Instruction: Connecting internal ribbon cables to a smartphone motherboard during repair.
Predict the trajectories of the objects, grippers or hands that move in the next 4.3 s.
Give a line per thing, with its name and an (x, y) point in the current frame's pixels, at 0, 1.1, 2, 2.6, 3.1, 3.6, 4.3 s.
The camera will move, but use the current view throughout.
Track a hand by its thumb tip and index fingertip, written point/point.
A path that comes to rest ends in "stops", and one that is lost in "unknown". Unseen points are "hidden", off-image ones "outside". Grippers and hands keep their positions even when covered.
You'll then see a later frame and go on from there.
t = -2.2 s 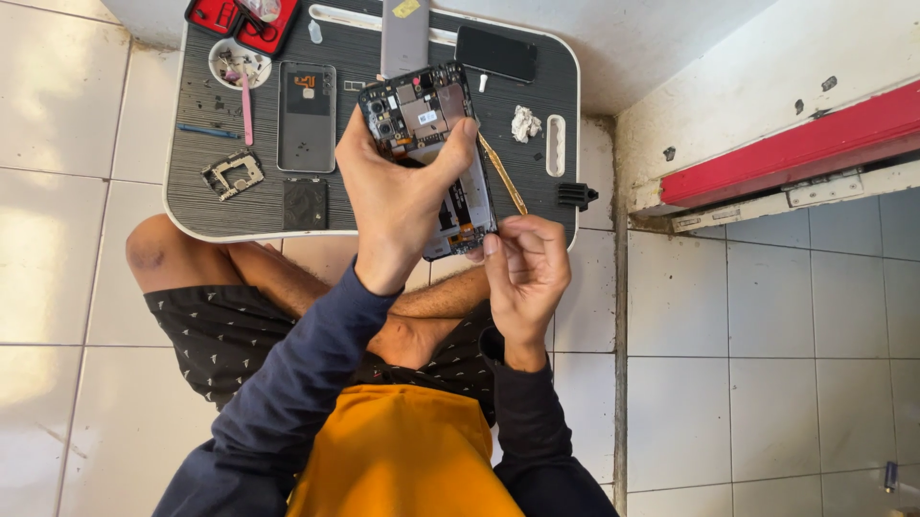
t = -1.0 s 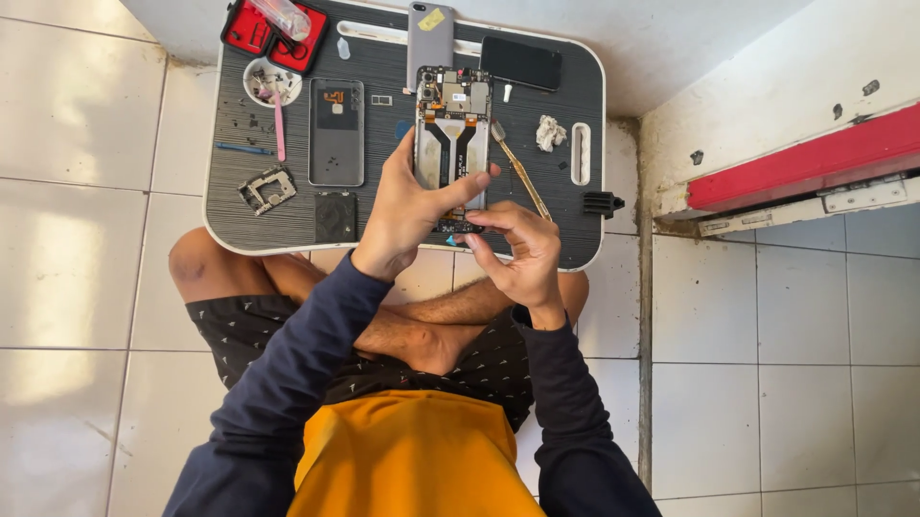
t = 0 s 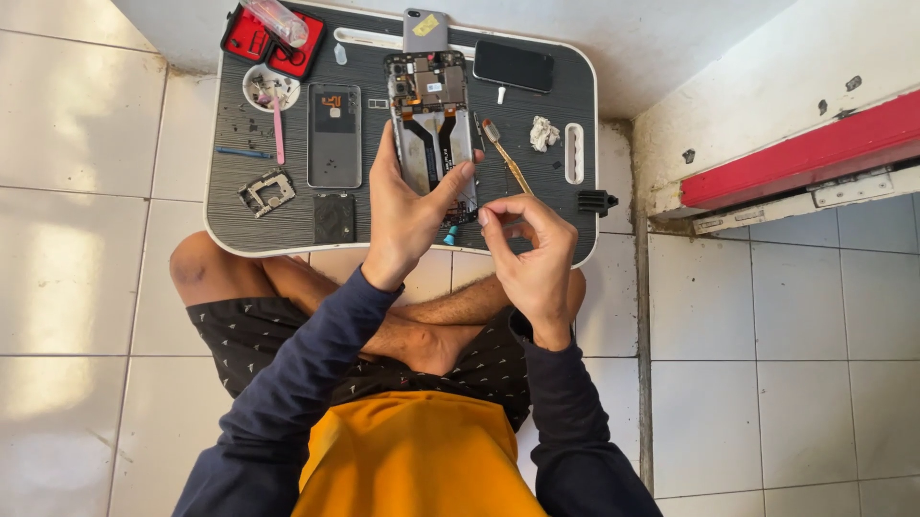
opened smartphone with exposed motherboard: (433, 138) (410, 134) (418, 139) (421, 142) (423, 145) (413, 144) (440, 145)
left hand: (476, 165)/(447, 130) (442, 141)/(422, 110) (449, 157)/(432, 123) (449, 157)/(432, 124) (449, 157)/(436, 133) (436, 163)/(421, 128) (426, 157)/(439, 123)
right hand: (484, 209)/(483, 211) (562, 251)/(569, 245) (485, 228)/(490, 235) (487, 226)/(488, 232) (487, 225)/(485, 233) (482, 241)/(490, 245) (481, 244)/(489, 242)

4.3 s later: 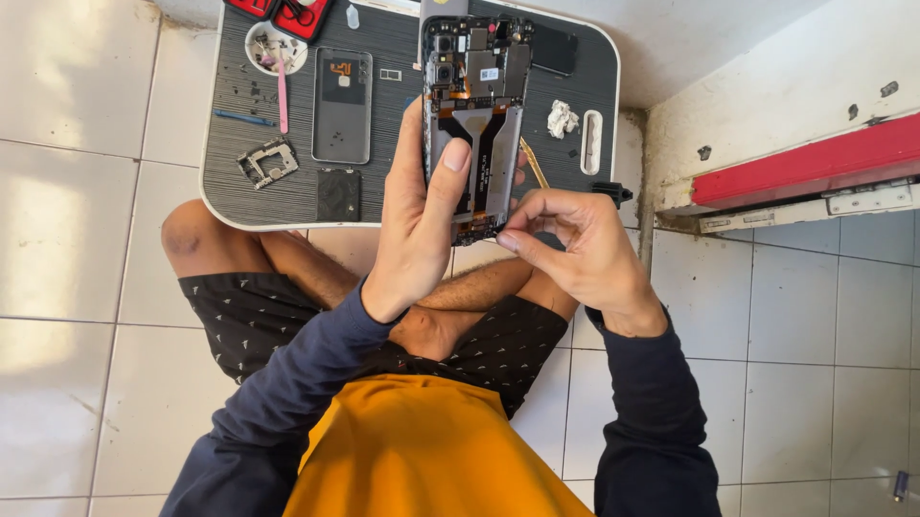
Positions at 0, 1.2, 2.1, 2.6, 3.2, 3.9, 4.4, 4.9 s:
opened smartphone with exposed motherboard: (473, 132) (434, 137) (451, 132) (461, 131) (470, 139) stops
left hand: (459, 146)/(471, 106) (405, 171)/(429, 122) (406, 146)/(396, 91) (421, 144)/(462, 102) (430, 108)/(498, 136) (419, 103)/(494, 131) (421, 106)/(494, 133) (427, 107)/(490, 119)
right hand: (500, 238)/(508, 237) (502, 239)/(506, 242) (509, 246)/(510, 246) (499, 245)/(547, 208) (495, 245)/(495, 248) (494, 251)/(492, 245) (501, 238)/(503, 240) (501, 245)/(493, 240)

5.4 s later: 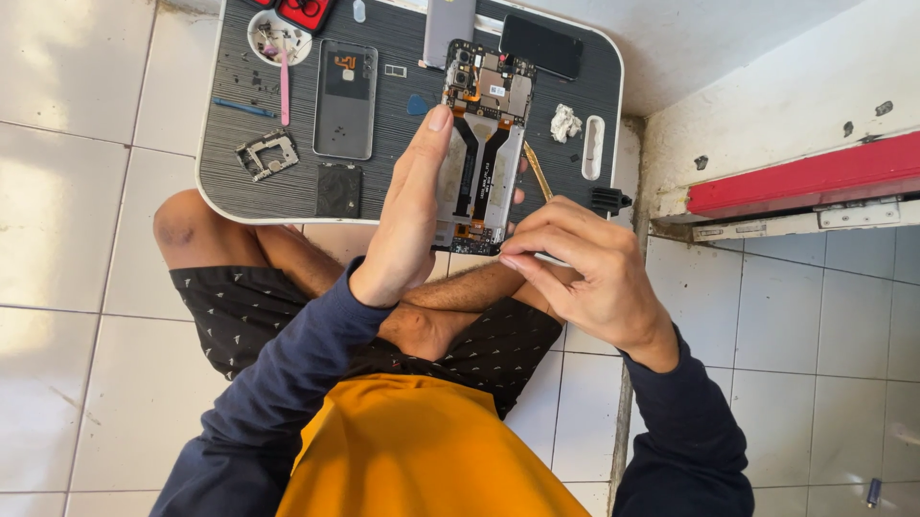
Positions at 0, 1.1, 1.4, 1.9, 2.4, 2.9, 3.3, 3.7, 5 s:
opened smartphone with exposed motherboard: (480, 149) (485, 149) (485, 150) (487, 151) (487, 150) (490, 154) (493, 155) (496, 171) (504, 183)
left hand: (443, 113)/(507, 137) (447, 113)/(511, 136) (448, 116)/(516, 133) (452, 116)/(514, 131) (454, 116)/(514, 131) (456, 118)/(517, 129) (458, 115)/(519, 137) (466, 133)/(513, 149) (482, 134)/(492, 158)
right hand: (505, 252)/(506, 251) (505, 244)/(504, 244) (501, 243)/(501, 243) (507, 245)/(501, 246) (507, 245)/(498, 243) (506, 254)/(498, 249) (506, 256)/(496, 250) (505, 268)/(492, 261) (508, 264)/(503, 272)

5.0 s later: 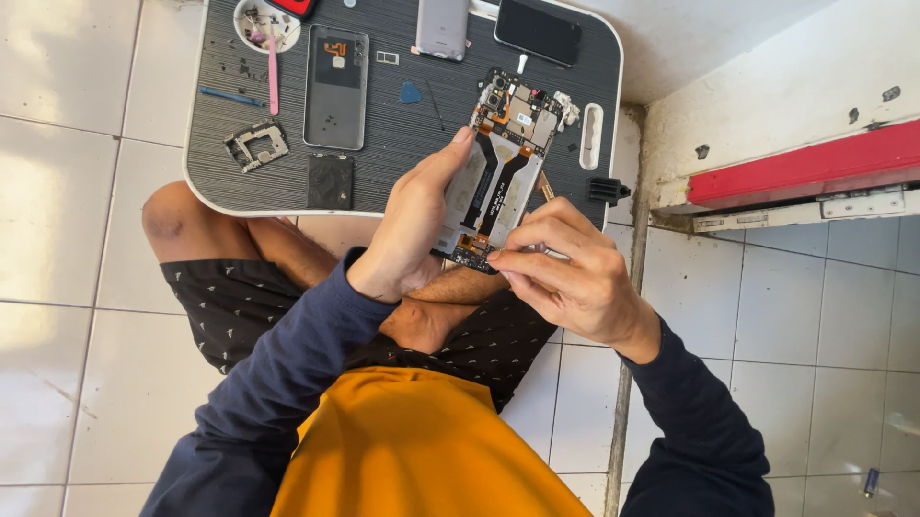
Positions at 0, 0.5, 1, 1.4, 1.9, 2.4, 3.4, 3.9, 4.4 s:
opened smartphone with exposed motherboard: (497, 172) (498, 173) (499, 174) (499, 174) (499, 175) (495, 169) (482, 146) (503, 129) (497, 117)
left hand: (473, 121)/(485, 146) (480, 122)/(495, 148) (481, 115)/(499, 148) (477, 115)/(493, 144) (485, 114)/(502, 147) (485, 122)/(505, 156) (481, 120)/(490, 127) (536, 238)/(550, 159) (536, 231)/(544, 157)
right hand: (500, 256)/(494, 265) (503, 255)/(495, 266) (507, 253)/(499, 264) (508, 253)/(502, 264) (509, 253)/(499, 267) (498, 265)/(498, 270) (522, 240)/(493, 238) (530, 237)/(526, 231) (534, 233)/(533, 228)

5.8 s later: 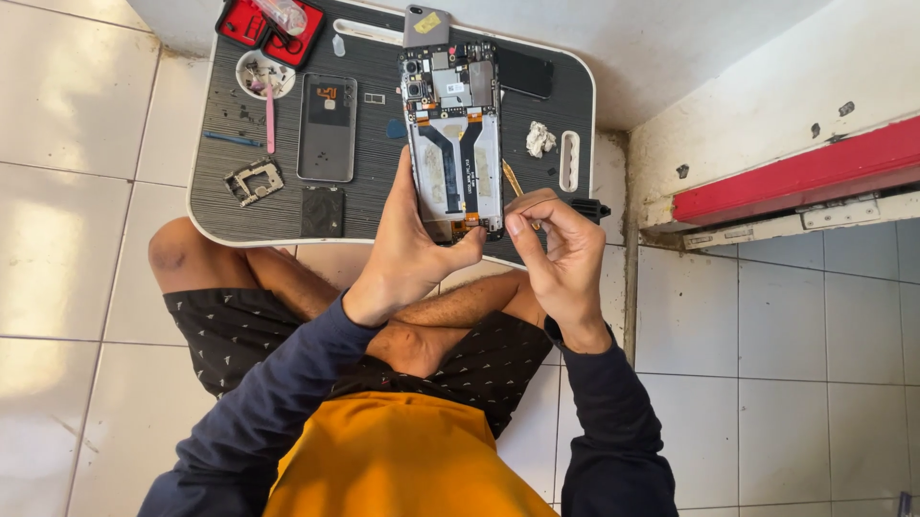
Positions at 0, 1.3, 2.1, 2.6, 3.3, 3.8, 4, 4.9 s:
thin antenna cable: (538, 205) (543, 209) (545, 211) (544, 212) (557, 223) (567, 227) (563, 239) (568, 235)
left hand: (497, 233)/(466, 164) (491, 234)/(451, 136) (490, 235)/(449, 133) (493, 240)/(443, 131) (482, 222)/(428, 119) stops

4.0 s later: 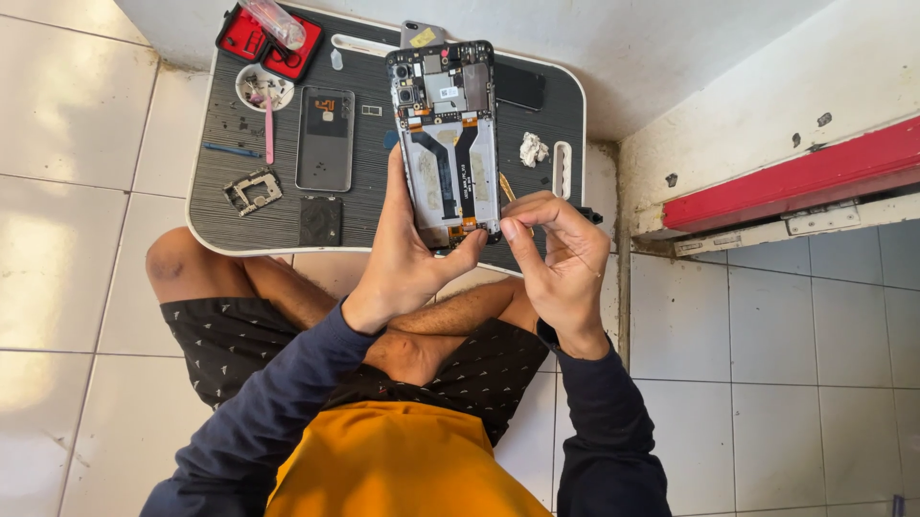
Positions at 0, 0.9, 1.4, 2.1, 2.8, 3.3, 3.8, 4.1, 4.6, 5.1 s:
opened smartphone with exposed motherboard: (446, 144) (444, 138) (442, 140) (442, 137) (448, 137) (449, 135) (448, 135) (449, 135) (455, 138) (465, 145)
thin antenna cable: (558, 241) (562, 237) (519, 213) (515, 211) (517, 208) (512, 208) stops
right hand: (505, 220)/(506, 227) (504, 216)/(507, 220) (492, 213)/(504, 215) (508, 218)/(514, 217) (504, 218)/(522, 213) (500, 214)/(517, 220) (498, 208)/(513, 216) (495, 206)/(512, 211) (496, 212)/(513, 195) (496, 215)/(512, 213)

